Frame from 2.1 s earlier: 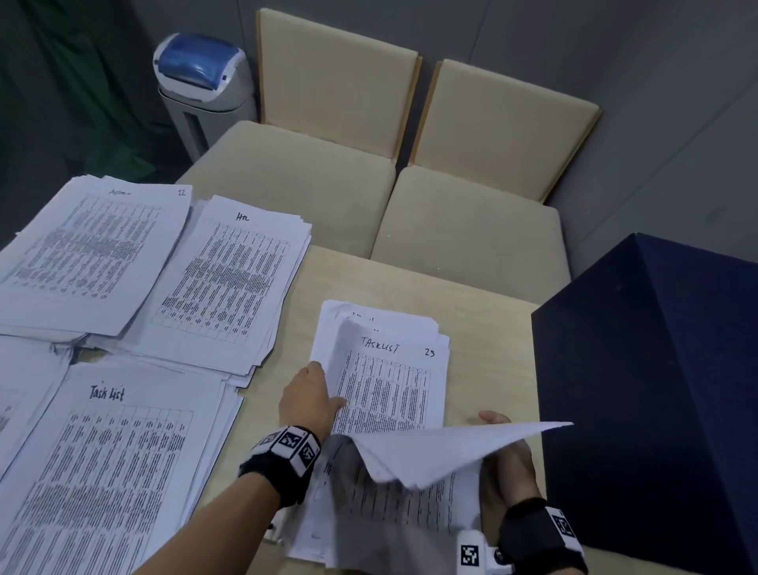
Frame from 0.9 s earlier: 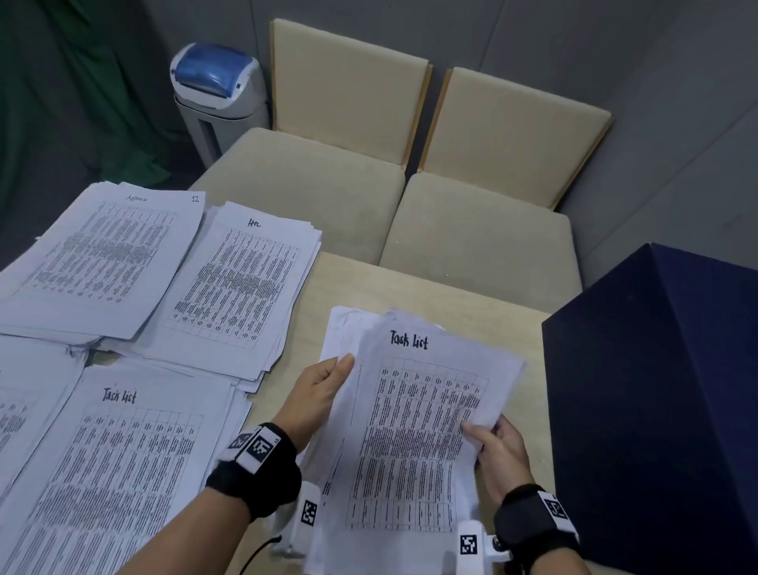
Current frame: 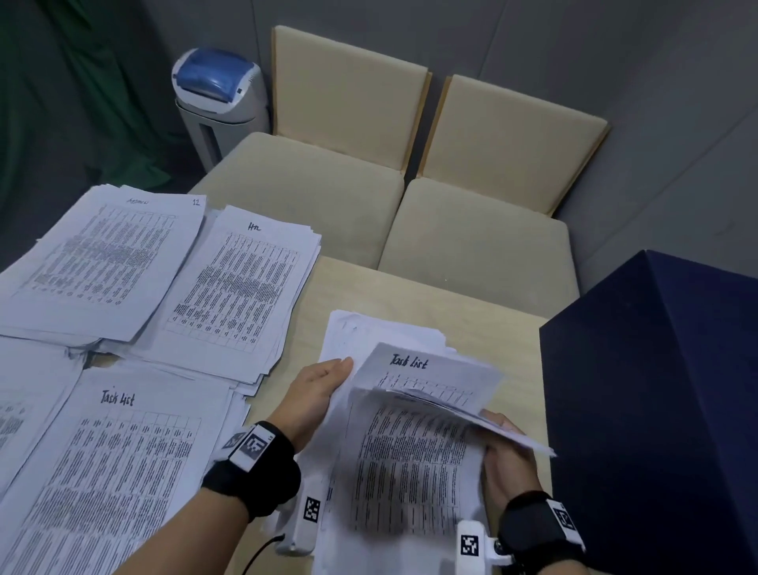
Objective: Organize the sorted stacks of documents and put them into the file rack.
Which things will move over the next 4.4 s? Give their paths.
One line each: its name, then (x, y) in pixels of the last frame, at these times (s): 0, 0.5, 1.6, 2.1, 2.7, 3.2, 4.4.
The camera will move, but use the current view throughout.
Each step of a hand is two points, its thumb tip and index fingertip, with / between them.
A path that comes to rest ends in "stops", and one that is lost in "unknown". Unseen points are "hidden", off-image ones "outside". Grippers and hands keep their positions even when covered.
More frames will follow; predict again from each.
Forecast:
Task List sheets: (412, 462) (410, 476) (433, 373) (384, 371) (114, 511) (94, 502) (94, 502)
HR sheets: hidden hidden (380, 423) (380, 423) (380, 423) (380, 423) (387, 454)
left hand: (351, 357)/(367, 374) (373, 370)/(362, 389) (393, 397)/(392, 378) (287, 401)/(298, 406) outside (199, 416)/(198, 407) (332, 383)/(312, 370)
right hand: (468, 433)/(474, 427) (474, 423)/(476, 405) (438, 419)/(457, 392) (416, 410)/(418, 400) (405, 463)/(431, 464) (404, 447)/(430, 471) (460, 427)/(460, 434)

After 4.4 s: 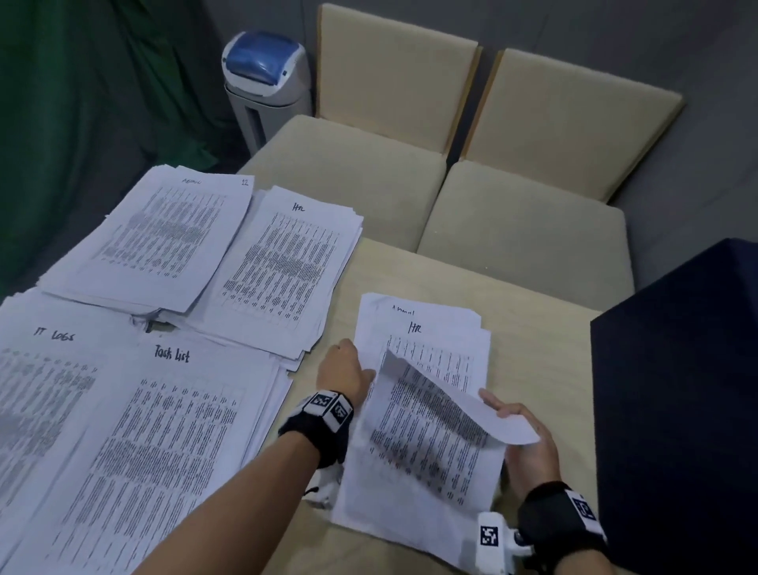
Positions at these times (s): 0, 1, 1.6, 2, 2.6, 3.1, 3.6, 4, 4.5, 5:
HR sheets: (424, 439) (433, 457) (444, 448) (463, 372) (463, 334) (290, 244) (282, 257) stops
Admin sheets: (409, 311) (409, 311) (409, 311) (409, 311) (409, 311) (409, 311) (409, 311) (428, 413) (460, 445) (491, 435)
left hand: (372, 365)/(353, 351) (386, 369)/(365, 357) (414, 379)/(398, 382) (420, 350)/(416, 349) (413, 361)/(403, 348) (251, 264)/(236, 266) (295, 274)/(292, 257) (376, 387)/(349, 371) (366, 379)/(357, 393) (393, 395)/(376, 414)
right hand: (503, 418)/(503, 425) (514, 420)/(511, 398) (501, 423)/(501, 393) (523, 366)/(542, 354) (476, 379)/(482, 360) (455, 389)/(485, 398) (463, 383)/(476, 397) (502, 431)/(498, 413) (500, 442)/(498, 430) (499, 413)/(496, 413)

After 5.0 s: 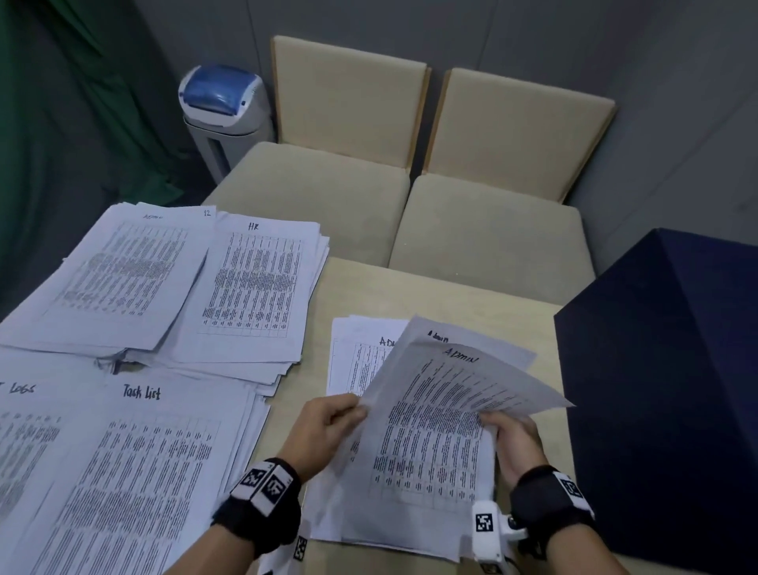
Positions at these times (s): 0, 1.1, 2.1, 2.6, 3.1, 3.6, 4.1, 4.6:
Admin sheets: (432, 433) (416, 433) (408, 425) (410, 439) (406, 431) (407, 420) (400, 351) (325, 433)
left hand: (369, 409)/(353, 430) (361, 402)/(373, 400) (372, 394)/(357, 395) (366, 390)/(335, 374) (371, 381)/(357, 390) (376, 352)/(403, 376) (393, 347)/(391, 332) (365, 369)/(362, 360)
right hand: (474, 413)/(472, 414) (484, 427)/(479, 415) (487, 434)/(490, 422) (497, 435)/(492, 412) (495, 430)/(492, 423) (485, 424)/(480, 414) (474, 370)/(475, 357) (441, 393)/(442, 391)

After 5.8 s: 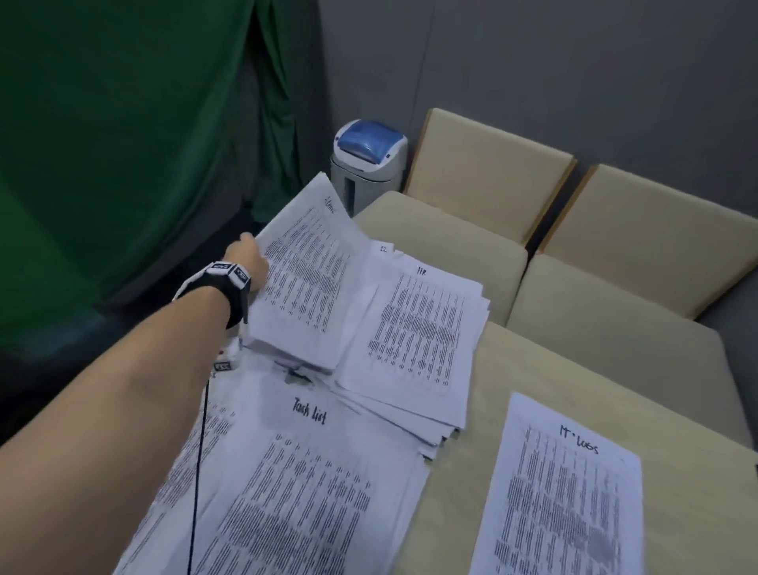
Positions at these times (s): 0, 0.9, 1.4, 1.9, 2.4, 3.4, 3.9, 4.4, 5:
IT Logs sheets: (563, 516) (563, 516) (557, 532) (611, 563) (641, 569) (657, 532) (648, 460) (410, 542) (102, 475)

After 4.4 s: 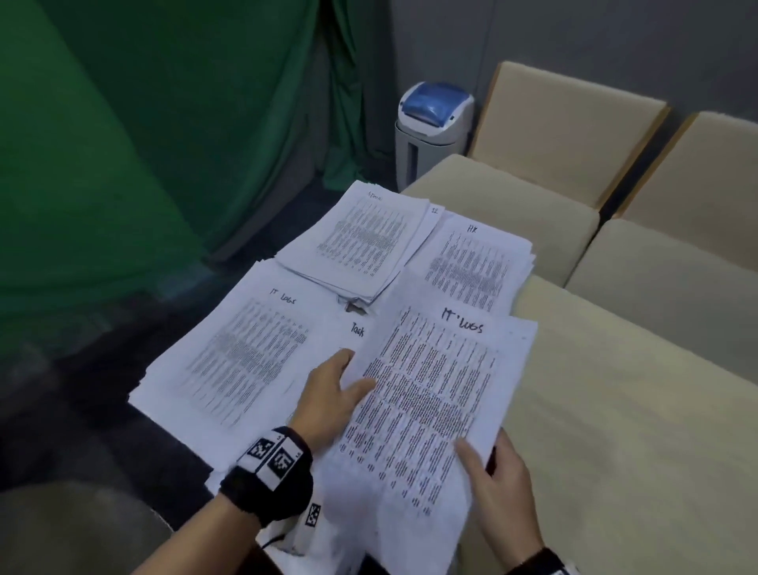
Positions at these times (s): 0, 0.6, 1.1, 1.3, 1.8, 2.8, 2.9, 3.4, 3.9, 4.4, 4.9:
IT Logs sheets: (420, 409) (221, 361) (180, 334) (87, 290) (326, 332) (713, 507) (708, 481) (716, 393) (665, 390) (669, 384) (687, 386)
thick IT Logs paper stack: (243, 358) (243, 358) (202, 338) (87, 293) (403, 298) (688, 484) (676, 456) (693, 383) (644, 386) (648, 382) (664, 385)
left hand: (377, 374)/(375, 361) (196, 363)/(169, 347) (148, 325)/(148, 316) (65, 286)/(62, 277) (256, 335)/(276, 319) (698, 460)/(669, 427) (685, 426)/(661, 401) (592, 321)/(566, 284) (584, 312)/(581, 318) (586, 283)/(583, 297) (601, 280)/(588, 307)
right hand: (455, 442)/(457, 428) (344, 472)/(351, 464) (344, 465)/(352, 462) (286, 457)/(343, 442) (426, 356)/(462, 328) outside outside outside outside outside outside

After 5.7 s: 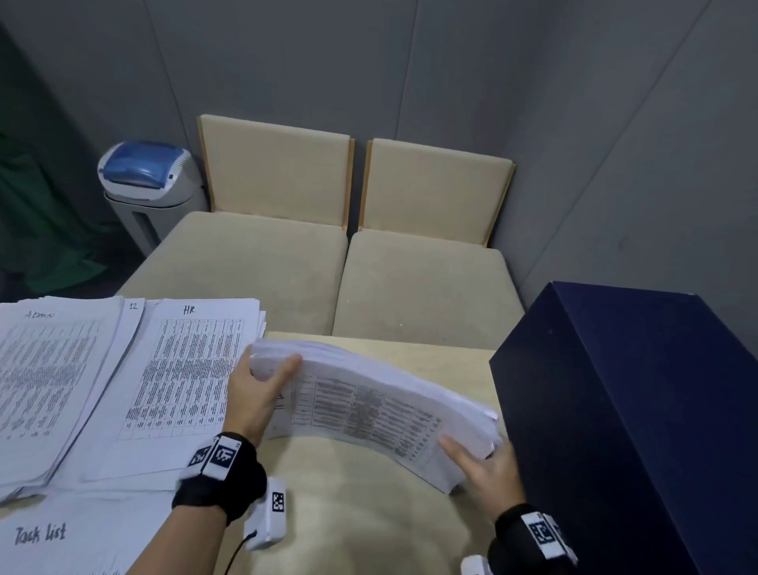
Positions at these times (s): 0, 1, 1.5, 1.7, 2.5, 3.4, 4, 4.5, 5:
IT Logs sheets: (370, 409) (376, 376) (474, 452) outside outside outside outside outside hidden
thick IT Logs paper stack: (370, 405) (376, 372) (478, 448) outside outside outside outside outside hidden
left hand: (301, 351)/(286, 349) (297, 370)/(288, 351) (372, 510)/(364, 500) outside/(430, 545) outside outside outside unknown
right hand: (438, 438)/(456, 413) (480, 405)/(495, 395) (565, 493)/(578, 477) outside/(578, 573) outside outside outside outside outside

